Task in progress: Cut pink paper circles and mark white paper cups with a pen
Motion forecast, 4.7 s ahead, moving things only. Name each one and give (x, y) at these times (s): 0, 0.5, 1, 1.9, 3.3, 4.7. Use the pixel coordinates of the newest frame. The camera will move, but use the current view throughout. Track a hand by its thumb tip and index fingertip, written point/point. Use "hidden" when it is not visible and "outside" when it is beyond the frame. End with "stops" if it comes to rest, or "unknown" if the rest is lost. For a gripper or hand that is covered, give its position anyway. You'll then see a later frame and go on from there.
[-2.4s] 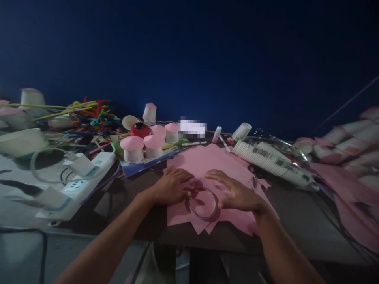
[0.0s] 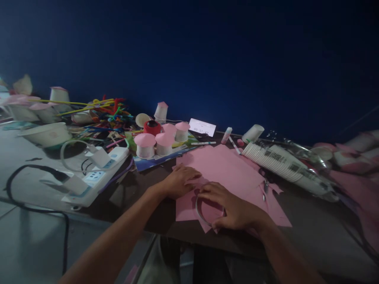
left hand: (195, 185)/(201, 177) (196, 186)/(201, 177) (201, 194)/(203, 178) (200, 188)/(202, 178) (198, 181)/(202, 174) (203, 203)/(205, 177)
right hand: (214, 230)/(196, 196) (214, 229)/(196, 196) (213, 227)/(199, 190) (212, 222)/(203, 189) (210, 227)/(200, 194) (212, 220)/(205, 187)

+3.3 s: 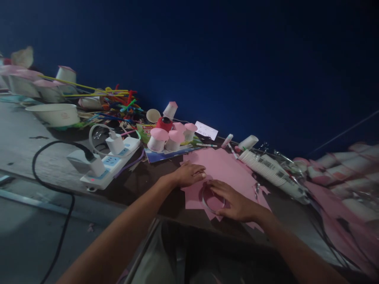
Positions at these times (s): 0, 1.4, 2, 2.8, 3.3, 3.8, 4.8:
left hand: (206, 175)/(207, 171) (209, 195)/(210, 173) (209, 195)/(209, 173) (205, 176)/(208, 168) (204, 172)/(207, 166) (212, 194)/(221, 197) (210, 208)/(221, 198)

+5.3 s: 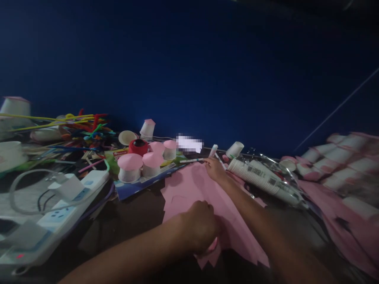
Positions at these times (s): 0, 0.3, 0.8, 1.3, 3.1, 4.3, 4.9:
metal ring: (205, 241) (207, 242) (206, 238) (204, 232) stops
white marker pen with teal band: (192, 161) (189, 161) (215, 158) (218, 165) (195, 175) (195, 173) (192, 172)
left hand: (207, 251)/(208, 234) (207, 251)/(210, 232) (204, 250)/(214, 230) (212, 192)/(213, 181) (205, 179)/(204, 185) (204, 180)/(205, 186) (202, 178)/(202, 182)
right hand: (206, 163)/(201, 160) (195, 160)/(190, 160) (218, 165)/(215, 163) (216, 179)/(213, 172) (204, 186)/(204, 196) (203, 188)/(205, 196) (201, 187)/(205, 191)

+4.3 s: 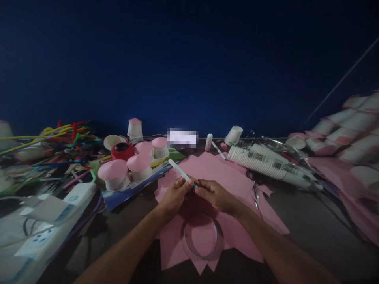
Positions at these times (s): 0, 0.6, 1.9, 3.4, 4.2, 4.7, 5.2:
white marker pen with teal band: (182, 174) (180, 172) (188, 175) (222, 165) (219, 167) (217, 168) (217, 169)
small white pen cap: (196, 188) (198, 185) (208, 166) (193, 153) stops
pink paper cone lid: (139, 163) (139, 163) (139, 163) hidden (120, 144) (134, 159) (133, 162)
right hand: (194, 188)/(198, 196) (193, 187)/(199, 190) (210, 170)/(209, 162) (224, 163)/(225, 168) (221, 165)/(220, 167) (219, 166)/(218, 166) (218, 167)/(218, 169)

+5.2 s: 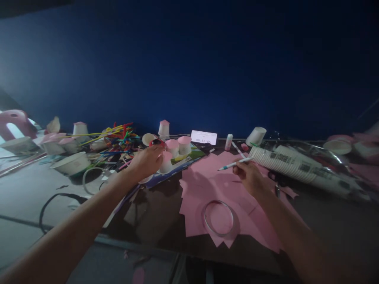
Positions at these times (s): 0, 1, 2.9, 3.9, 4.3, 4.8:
pink paper cone lid: (164, 153) (162, 158) stops
right hand: (236, 162)/(236, 164) (236, 161)/(238, 164) (235, 162)/(237, 165) (243, 159)/(243, 157) (245, 156)/(242, 157) (241, 160)/(243, 162)

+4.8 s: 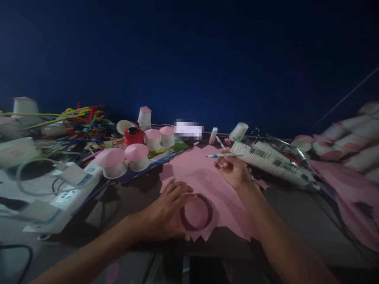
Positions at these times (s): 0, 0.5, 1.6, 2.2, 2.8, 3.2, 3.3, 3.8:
white marker pen with teal band: (223, 155) (220, 159) (224, 182) (216, 180) (223, 187) (240, 234) (237, 250) (262, 261)
left hand: (190, 240)/(199, 199) (193, 249)/(196, 200) (198, 232)/(201, 195) stops
right hand: (224, 155)/(226, 157) (219, 157)/(219, 158) (219, 181)/(218, 182) (211, 179)/(212, 182) (217, 186)/(218, 191) (229, 229)/(227, 227) (225, 244)/(223, 238) (247, 253)/(240, 241)

